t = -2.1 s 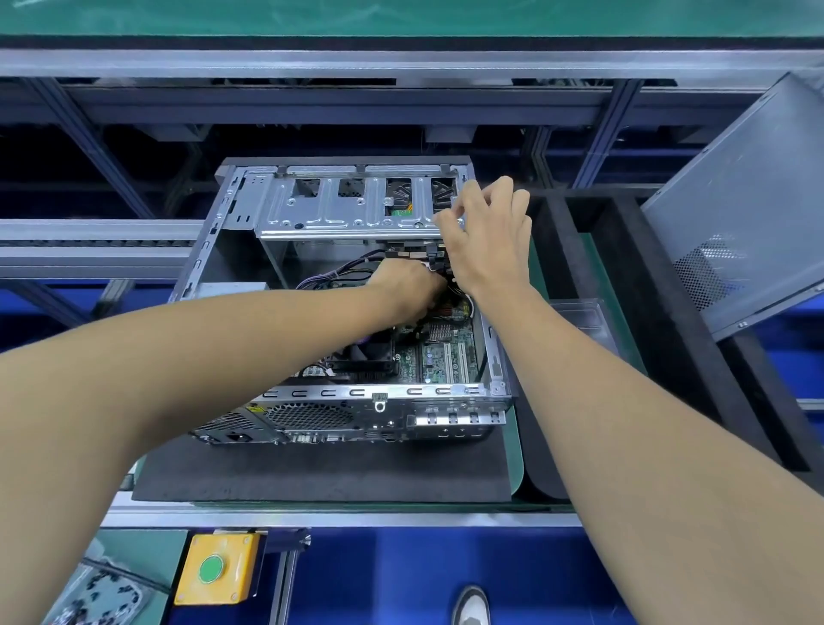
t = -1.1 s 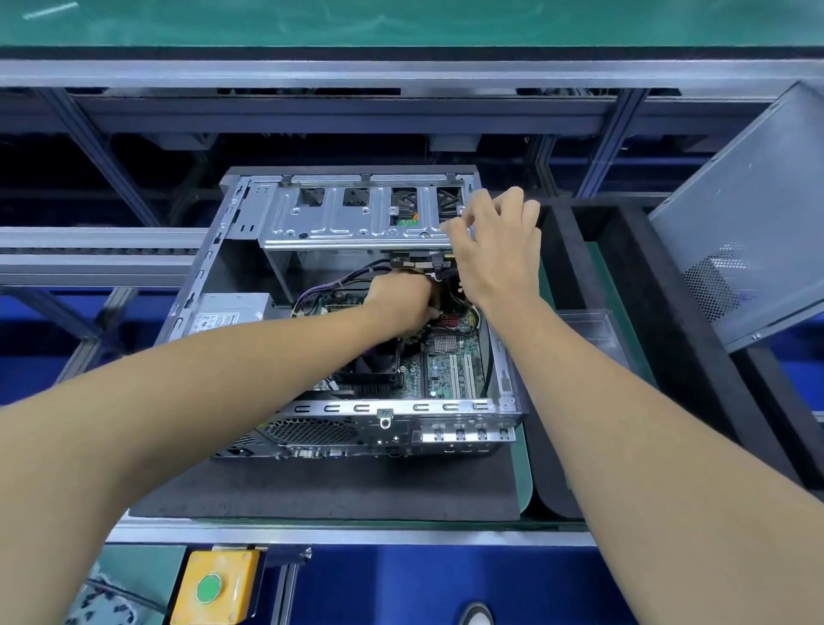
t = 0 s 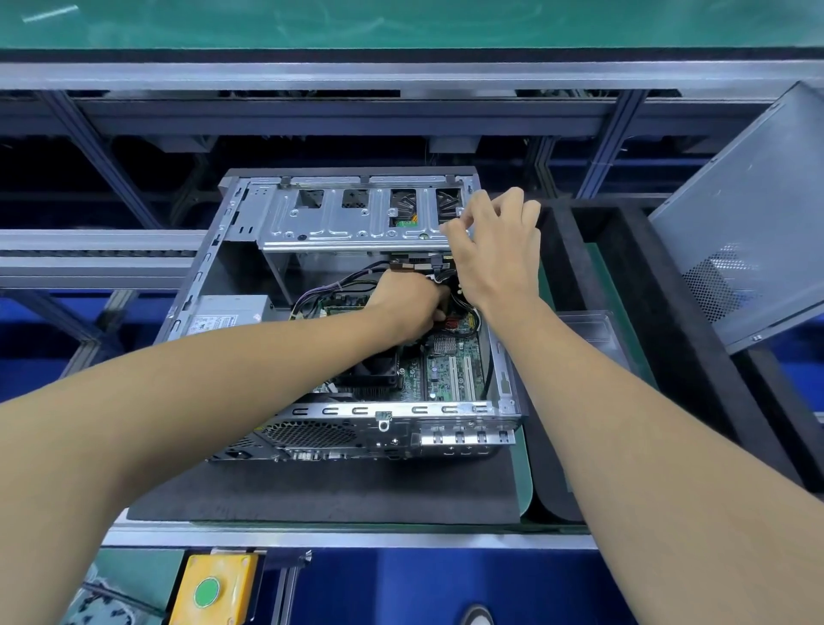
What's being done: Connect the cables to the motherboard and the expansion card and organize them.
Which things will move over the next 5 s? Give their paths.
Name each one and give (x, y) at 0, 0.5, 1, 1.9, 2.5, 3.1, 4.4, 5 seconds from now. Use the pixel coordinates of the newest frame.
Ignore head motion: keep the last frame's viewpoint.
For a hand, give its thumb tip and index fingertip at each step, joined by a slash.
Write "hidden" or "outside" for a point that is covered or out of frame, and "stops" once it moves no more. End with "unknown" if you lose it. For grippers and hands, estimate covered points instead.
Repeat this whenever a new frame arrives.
left hand: (430, 305)/(435, 306) (433, 305)/(432, 301) (435, 306)/(432, 303) (437, 304)/(437, 302) (439, 305)/(441, 305) (436, 309)/(441, 305) (440, 311)/(440, 303) (439, 306)/(457, 296)
right hand: (456, 220)/(471, 230) (455, 221)/(470, 231) (455, 223)/(470, 230) (453, 223)/(469, 230) (444, 229)/(464, 233) stops

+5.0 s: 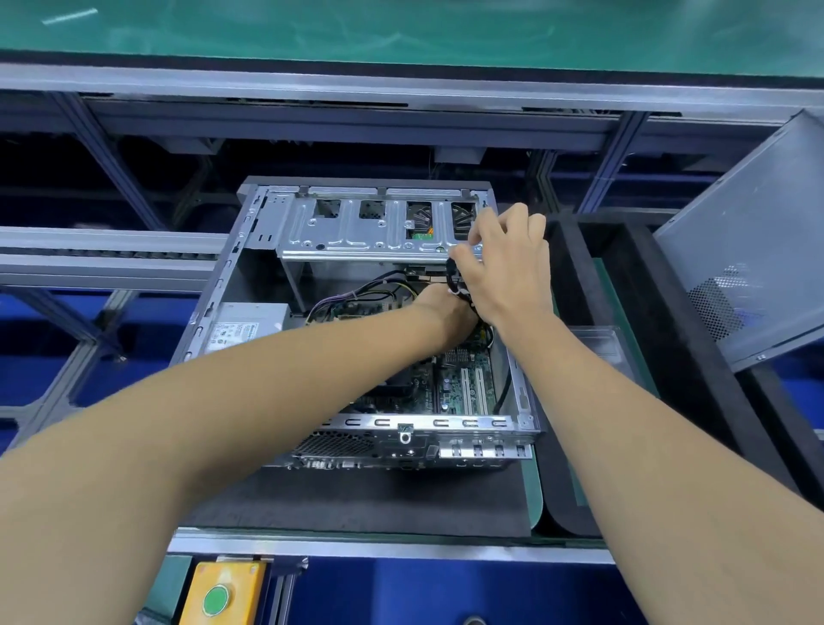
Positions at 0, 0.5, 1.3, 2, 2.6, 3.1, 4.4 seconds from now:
black data cable bundle: (457, 285) (457, 289) (455, 301) (449, 299) (451, 302) (453, 304) (448, 309)
left hand: (454, 319)/(471, 309) (470, 322)/(498, 302) (446, 328)/(449, 324) (440, 318)/(454, 305) (454, 319)/(477, 299) (437, 318)/(453, 307) (415, 319)/(427, 327)

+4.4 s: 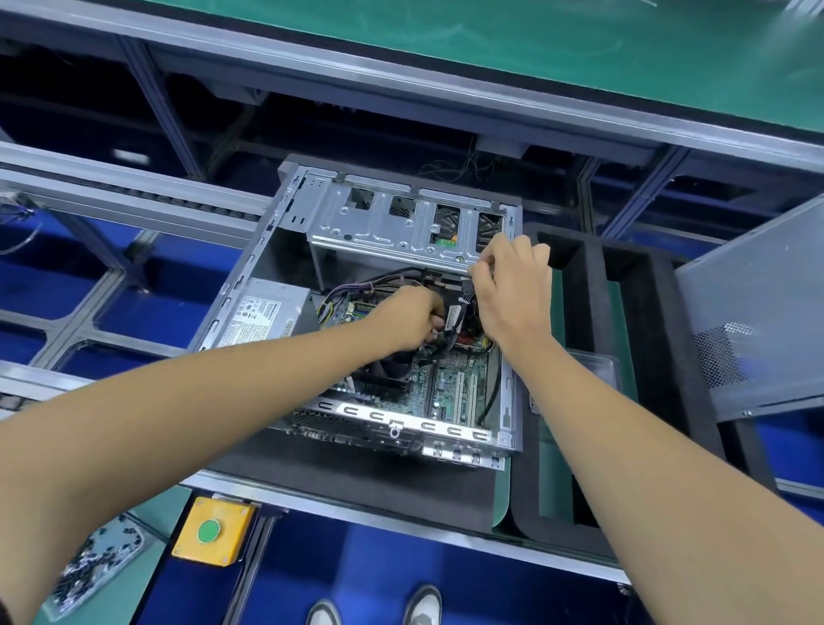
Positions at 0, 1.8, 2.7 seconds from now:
black data cable bundle: (456, 313) (459, 312) (431, 303)
left hand: (424, 317)/(433, 326) (457, 307)/(454, 311) (412, 294)/(420, 301)
right hand: (484, 263)/(487, 269) (475, 263)/(482, 268) (443, 316)/(448, 350)

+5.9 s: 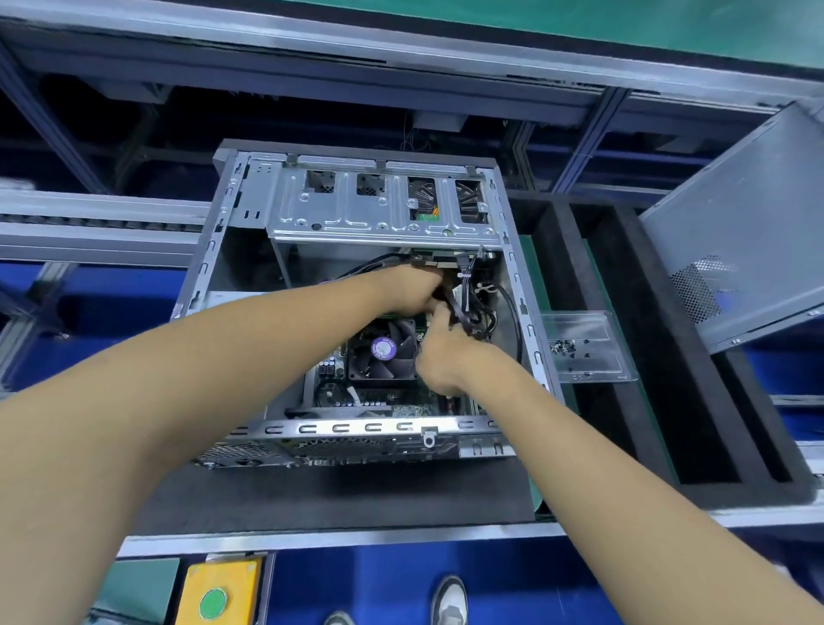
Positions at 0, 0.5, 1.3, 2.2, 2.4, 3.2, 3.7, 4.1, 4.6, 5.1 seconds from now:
multicolored power cable bundle: (360, 268) (360, 268) (360, 268) (360, 268) (360, 268) (360, 268) (360, 268) (360, 268) (328, 276) (323, 281)
left hand: (438, 305)/(421, 298) (452, 305)/(431, 294) (454, 315)/(438, 305) (452, 320)/(444, 305) (454, 316)/(443, 304) (429, 310)/(445, 303) (364, 342)/(355, 301) (358, 341)/(346, 318) (283, 268)/(293, 277) (283, 275)/(289, 280)
right hand: (431, 362)/(440, 316) (479, 379)/(469, 310) (495, 398)/(480, 348) (469, 375)/(472, 342) (468, 374)/(471, 344) (464, 378)/(472, 334) (428, 362)/(422, 327) (389, 338)/(386, 312) (400, 332)/(390, 308) (377, 287)/(378, 280)

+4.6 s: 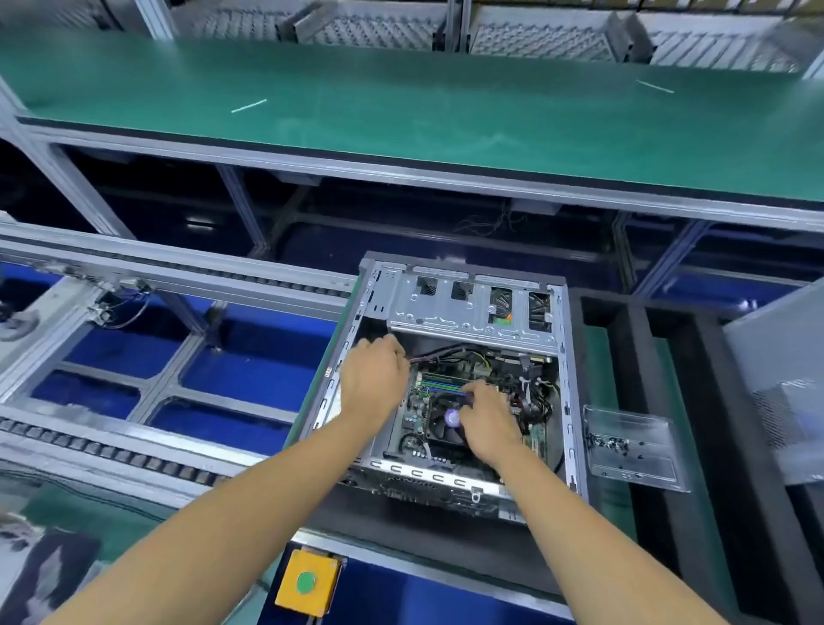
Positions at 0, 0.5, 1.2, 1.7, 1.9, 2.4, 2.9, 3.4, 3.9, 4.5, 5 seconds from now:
multicolored power cable bundle: (422, 358) (418, 357) (418, 358) (420, 358) (420, 356) (424, 360) (420, 362) (424, 367) (330, 375) hidden hidden
left hand: (394, 351)/(399, 357) (393, 355)/(395, 356) (416, 376)/(394, 362) (413, 380)/(396, 371) (417, 382)/(394, 365) (417, 371)/(401, 366) (422, 374)/(418, 371) (421, 373)/(406, 378) (330, 385)/(342, 373) outside outside
right hand: (469, 408)/(465, 386) (457, 369)/(458, 362) (453, 377)/(462, 368) (456, 378)/(465, 370) (455, 377)/(464, 370) (453, 378)/(464, 369) (438, 385)/(433, 355) (436, 381)/(435, 361) (358, 388)/(359, 376) (43, 608)/(45, 599) outside

